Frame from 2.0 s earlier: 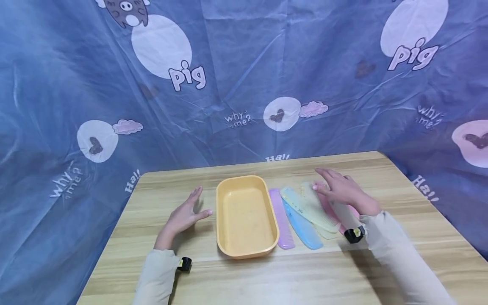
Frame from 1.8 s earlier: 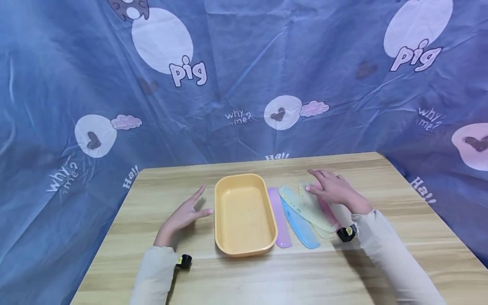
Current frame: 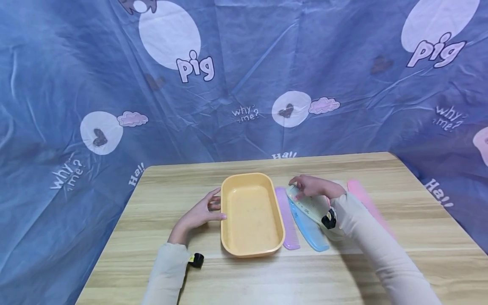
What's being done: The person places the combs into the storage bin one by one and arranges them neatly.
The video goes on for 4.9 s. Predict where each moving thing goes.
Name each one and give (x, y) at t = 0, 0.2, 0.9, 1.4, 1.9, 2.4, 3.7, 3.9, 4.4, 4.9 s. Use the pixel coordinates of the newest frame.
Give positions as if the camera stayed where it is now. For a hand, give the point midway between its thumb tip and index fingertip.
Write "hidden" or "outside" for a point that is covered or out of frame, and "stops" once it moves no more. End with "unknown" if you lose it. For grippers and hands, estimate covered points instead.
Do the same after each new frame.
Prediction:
cream comb: (312, 209) (312, 210) (312, 208) (313, 207) (317, 204) (318, 197) (268, 186) (258, 187) (243, 201) (239, 214)
right hand: (297, 193) (298, 193) (298, 193) (302, 192) (310, 186) (316, 168) (282, 154) (273, 155) (254, 170) (247, 182)

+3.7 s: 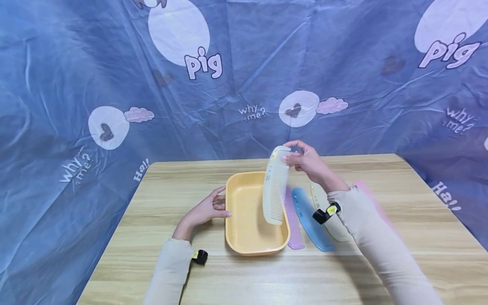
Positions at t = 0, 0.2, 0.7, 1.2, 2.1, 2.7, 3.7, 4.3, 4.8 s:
cream comb: (274, 186) (264, 186) (249, 199) (245, 212) (242, 216) (242, 219) stops
right hand: (289, 153) (280, 155) (260, 169) (253, 180) (249, 190) (249, 194) (255, 181) (282, 171) (302, 175)

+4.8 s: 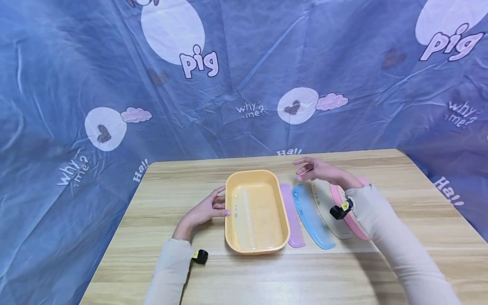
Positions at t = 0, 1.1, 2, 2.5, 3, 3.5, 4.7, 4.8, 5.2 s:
cream comb: (327, 210) (327, 210) (327, 210) (324, 213) (324, 212) (325, 212) (321, 191) (318, 188) (307, 182)
right hand: (302, 173) (322, 180) (324, 185) (323, 187) (324, 187) (326, 186) (328, 162) (327, 159) (319, 152)

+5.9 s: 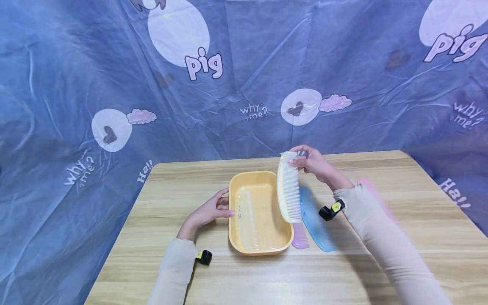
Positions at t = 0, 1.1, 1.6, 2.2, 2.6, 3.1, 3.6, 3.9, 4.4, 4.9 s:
cream comb: (288, 188) (272, 209) (271, 213) (271, 213) (271, 214) (267, 218) stops
right hand: (296, 157) (276, 178) (274, 183) (272, 185) (272, 186) (274, 184) (281, 180) (290, 179) (304, 184) (308, 192)

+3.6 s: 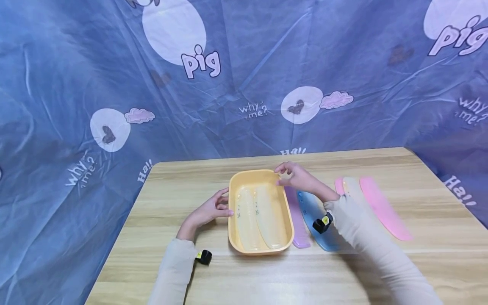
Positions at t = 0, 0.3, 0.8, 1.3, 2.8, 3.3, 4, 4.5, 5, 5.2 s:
right hand: (281, 179) (290, 178) (305, 183) (308, 191) (314, 196) (315, 195) (313, 195) (311, 195) stops

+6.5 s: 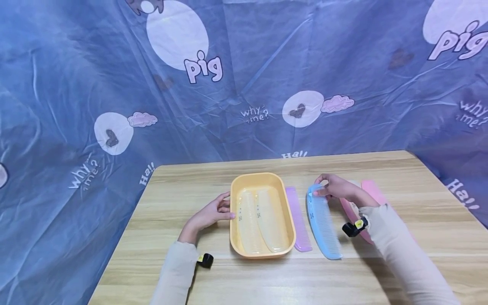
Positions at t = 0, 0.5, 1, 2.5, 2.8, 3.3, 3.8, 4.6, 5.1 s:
blue comb: (321, 223) (312, 219) (300, 218) (273, 215) (273, 216) (274, 217) stops
right hand: (321, 192) (313, 186) (300, 184) (272, 184) (272, 185) (273, 186) (279, 179) (297, 184) (296, 193)

